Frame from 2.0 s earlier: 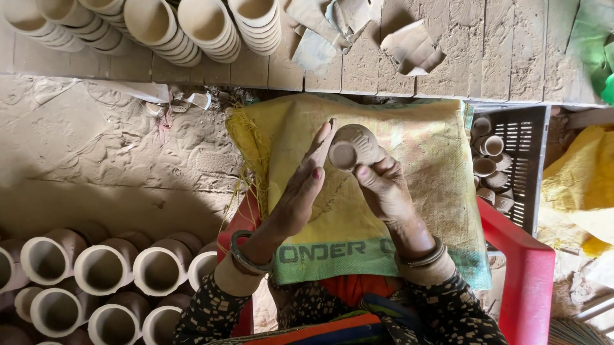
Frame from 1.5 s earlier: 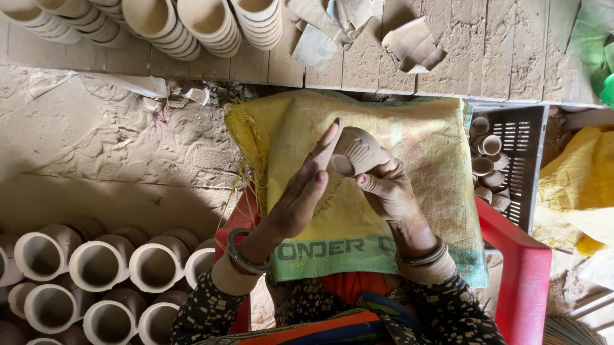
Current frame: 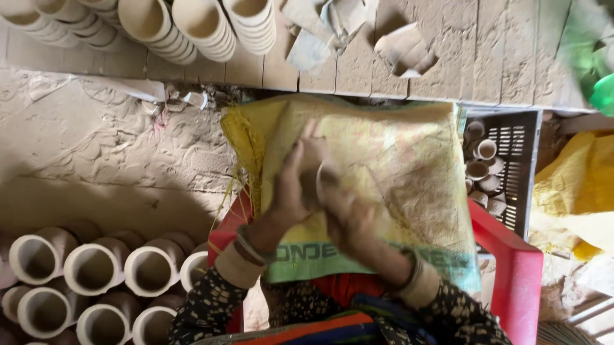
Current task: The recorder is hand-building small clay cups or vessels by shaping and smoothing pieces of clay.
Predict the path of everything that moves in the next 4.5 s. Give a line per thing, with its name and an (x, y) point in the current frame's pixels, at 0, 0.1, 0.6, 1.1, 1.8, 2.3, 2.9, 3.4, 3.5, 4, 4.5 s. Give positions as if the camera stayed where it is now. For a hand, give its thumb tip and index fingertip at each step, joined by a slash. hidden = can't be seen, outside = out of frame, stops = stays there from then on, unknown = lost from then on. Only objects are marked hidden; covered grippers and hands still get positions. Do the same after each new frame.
small ribbed clay cup: (321, 184) (307, 194) (358, 166) (359, 167) (337, 186) (352, 175) (368, 162) (353, 167) (332, 188) (337, 182) (343, 175)
flat dusty sanding pad: (313, 158) (304, 150) (308, 150) (325, 162) (319, 133) (315, 149) (324, 152) (333, 155) (309, 132) (317, 138) (326, 144)
left hand: (299, 143)/(308, 118) (286, 126)/(297, 108) (298, 161)/(305, 123) (331, 189)/(330, 146) (332, 157)/(323, 117) (297, 135)/(302, 106) (343, 203)/(340, 155) (343, 169)/(332, 130) (319, 148)/(317, 114) (340, 159)/(335, 124) (300, 149)/(323, 122)
right hand: (330, 191)/(329, 183) (337, 207)/(330, 206) (377, 185)/(364, 161) (365, 193)/(366, 175) (339, 199)/(342, 193) (360, 203)/(356, 190) (376, 186)/(369, 166) (349, 195)/(350, 192) (343, 202)/(343, 203) (348, 198)/(342, 199) (357, 203)/(355, 177)

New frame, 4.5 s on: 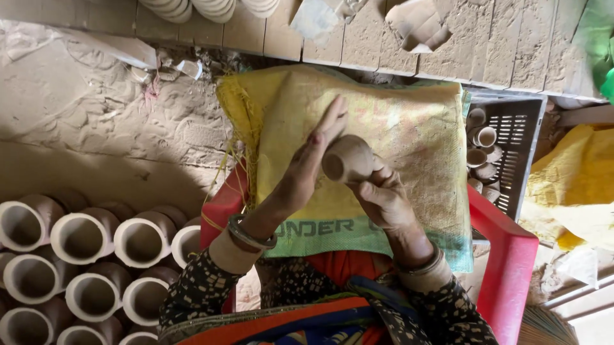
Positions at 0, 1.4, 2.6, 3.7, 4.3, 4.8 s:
small ribbed clay cup: (347, 159) (335, 180) (372, 157) (362, 162) hidden hidden
flat dusty sanding pad: (333, 125) (321, 131) hidden (342, 157) (342, 189) (367, 192)
left hand: (306, 128)/(330, 101) (309, 106)/(314, 76) (361, 174)/(353, 128) (341, 147)/(350, 114) (385, 221)/(398, 194) (395, 167)/(397, 138)
right hand: (360, 188)/(359, 162) (340, 192)/(340, 192) (349, 186)/(354, 184) (383, 167)/(378, 143) (362, 178)/(355, 176) (389, 169)/(380, 154)

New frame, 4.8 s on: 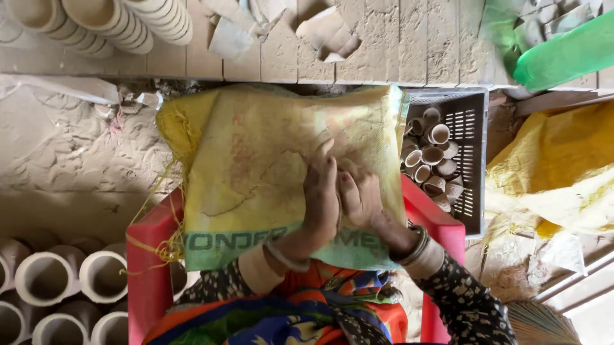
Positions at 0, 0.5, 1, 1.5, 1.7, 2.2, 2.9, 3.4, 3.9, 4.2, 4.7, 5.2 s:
small ribbed clay cup: hidden hidden hidden hidden hidden (331, 186) (331, 198) (345, 184) (387, 164) (366, 158) (363, 171) (351, 153)
flat dusty sanding pad: (303, 193) (324, 192) (348, 191) (350, 200) (351, 204) hidden hidden (335, 180) (304, 175) (306, 142) (341, 189) (331, 179)
left hand: (333, 169)/(333, 144) (360, 188)/(372, 169) (386, 190)/(383, 149) (336, 160)/(336, 137) (397, 233)/(416, 217) (353, 158)/(345, 126) (322, 156)/(333, 145) (345, 140)/(352, 127) (292, 144)/(295, 128) (308, 149)/(308, 120) (369, 206)/(369, 190) (367, 192)/(371, 172)
right hand: (342, 174)/(335, 162) (335, 175)/(331, 161) (339, 181)/(333, 168) (316, 183)/(312, 175) (322, 185)/(316, 179) (329, 183)/(327, 156) (337, 189)/(326, 178) (348, 170)/(343, 165) (397, 164)/(364, 153) (390, 134)/(364, 132) (373, 154)/(350, 154) (354, 155)/(354, 137)

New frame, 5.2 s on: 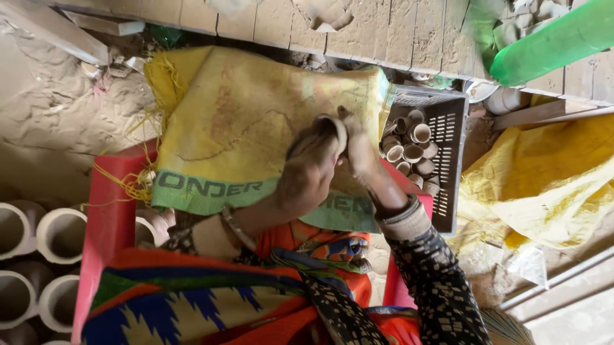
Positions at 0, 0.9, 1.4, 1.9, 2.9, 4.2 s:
small ribbed clay cup: (332, 134) (370, 121) (353, 144) (357, 148) (360, 132) (367, 127)
flat dusty sanding pad: (309, 144) (346, 130) (335, 152) (342, 163) (332, 148) (353, 129)
left hand: (341, 160)/(346, 141) (359, 156)/(358, 150) (345, 163)/(343, 142) (347, 173)/(355, 162) (358, 166)/(363, 147) (368, 152)/(377, 130)
right hand: (335, 136)/(336, 120) (382, 119)/(364, 106) (356, 123)/(341, 117) (357, 129)/(345, 123) (365, 118)/(361, 111) (367, 122)/(375, 106)

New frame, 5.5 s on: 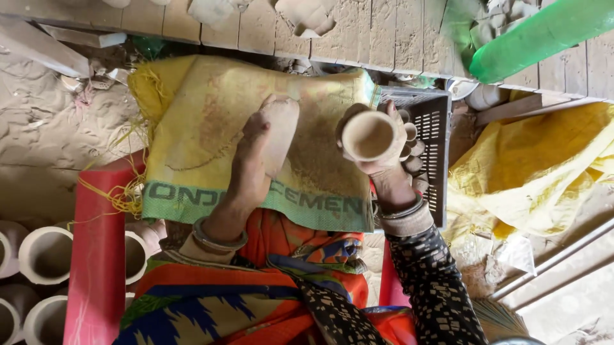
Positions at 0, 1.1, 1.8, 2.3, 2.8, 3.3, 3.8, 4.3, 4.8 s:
small ribbed clay cup: (368, 136) (350, 103) (364, 135) (365, 126) (349, 144) (343, 148) (338, 138) (368, 137) (376, 111)
flat dusty sanding pad: (279, 132) (263, 109) (271, 121) (318, 123) (326, 147) (326, 149) (318, 138) (254, 124) (282, 140)
left hand: (263, 126)/(267, 101) (288, 112)/(295, 97) (255, 117)/(259, 95) (356, 164)/(360, 136) (337, 174)/(358, 153) (331, 171)/(344, 163) (323, 162)/(338, 153) (258, 150)/(265, 104) (284, 158)/(294, 119)
right hand: (393, 103)/(355, 117) (321, 132)/(334, 102) (387, 104)/(352, 113) (381, 106)/(355, 103) (343, 134)/(344, 118) (338, 139)/(337, 121) (341, 127)/(339, 116) (369, 125)/(336, 123) (396, 100)/(356, 101)

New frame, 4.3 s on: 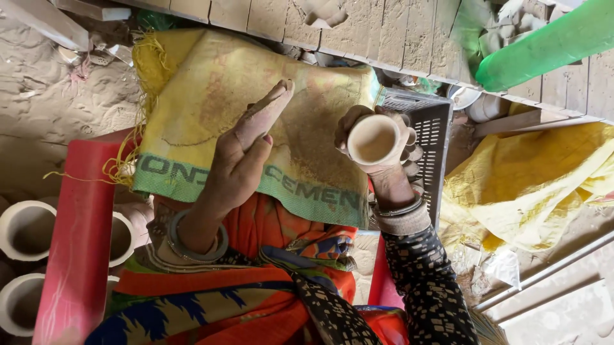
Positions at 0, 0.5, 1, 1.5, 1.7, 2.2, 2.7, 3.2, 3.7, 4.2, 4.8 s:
small ribbed clay cup: (373, 140) (383, 115) (360, 128) (372, 127) (366, 131) (366, 124) (366, 117) (367, 109) (343, 122) (374, 135) (365, 116)
flat dusty sanding pad: (266, 115) (292, 134) (287, 132) (309, 135) (314, 128) (311, 139) (321, 143) (282, 120) (275, 114) (264, 112) (276, 122)
left hand: (267, 142)/(279, 96) (292, 152)/(306, 114) (290, 150)/(300, 109) (316, 164)/(332, 132) (327, 168)/(344, 137) (351, 185)/(356, 145) (314, 111)/(318, 89) (261, 81)/(264, 79) (259, 79)/(269, 61) (245, 108)/(252, 75) (267, 113)/(271, 80)
right hand: (376, 128)/(343, 123) (403, 106)/(364, 103) (389, 107)/(359, 101) (403, 110)/(375, 100) (396, 114)/(368, 104) (327, 149)/(320, 136) (348, 159)/(336, 137) (375, 109)/(369, 107) (349, 116)/(368, 98) (401, 98)/(351, 110) (388, 93)/(344, 95)

